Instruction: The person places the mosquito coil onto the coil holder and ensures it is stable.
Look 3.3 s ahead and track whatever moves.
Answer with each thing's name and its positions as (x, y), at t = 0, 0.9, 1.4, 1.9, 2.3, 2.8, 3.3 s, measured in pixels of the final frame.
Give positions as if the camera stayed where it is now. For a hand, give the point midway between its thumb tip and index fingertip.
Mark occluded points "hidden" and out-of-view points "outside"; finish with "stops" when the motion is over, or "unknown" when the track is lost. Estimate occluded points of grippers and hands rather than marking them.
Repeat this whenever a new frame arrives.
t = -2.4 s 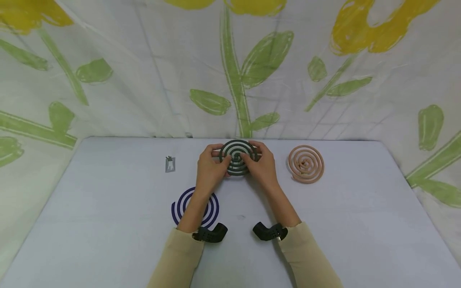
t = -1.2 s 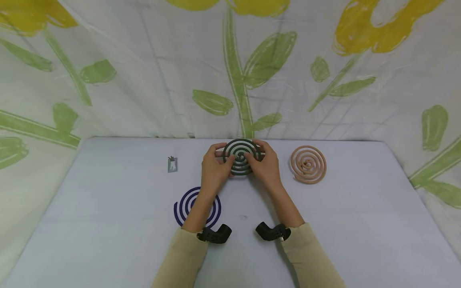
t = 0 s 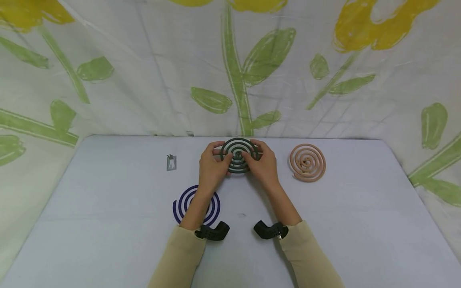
left hand: (225, 149) (226, 149) (225, 149) (224, 149) (222, 147) (219, 146) (216, 144)

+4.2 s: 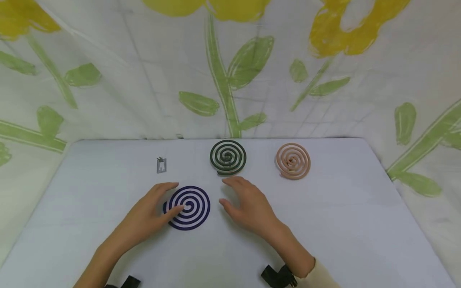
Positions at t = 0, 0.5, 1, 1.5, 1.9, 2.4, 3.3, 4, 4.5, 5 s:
left hand: (178, 196) (174, 208) (175, 211) (172, 211) (173, 211) (174, 212) (175, 212) (174, 211) stops
right hand: (219, 190) (196, 206) (195, 210) (196, 209) stops

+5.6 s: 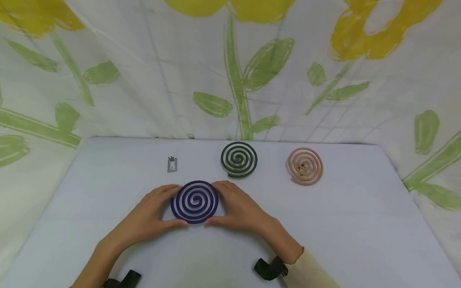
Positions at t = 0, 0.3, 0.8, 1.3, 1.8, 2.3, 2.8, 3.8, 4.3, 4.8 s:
purple mosquito coil: (194, 202) (194, 200) (195, 196) (191, 192) (183, 186) (180, 177) (177, 166) (168, 158) stops
left hand: (181, 206) (182, 204) (182, 200) (177, 198) (169, 192) (166, 182) (163, 171) (155, 149) stops
right hand: (205, 204) (205, 203) (206, 198) (201, 195) (193, 188) (191, 177) (187, 168) (177, 152) (175, 149) (175, 148)

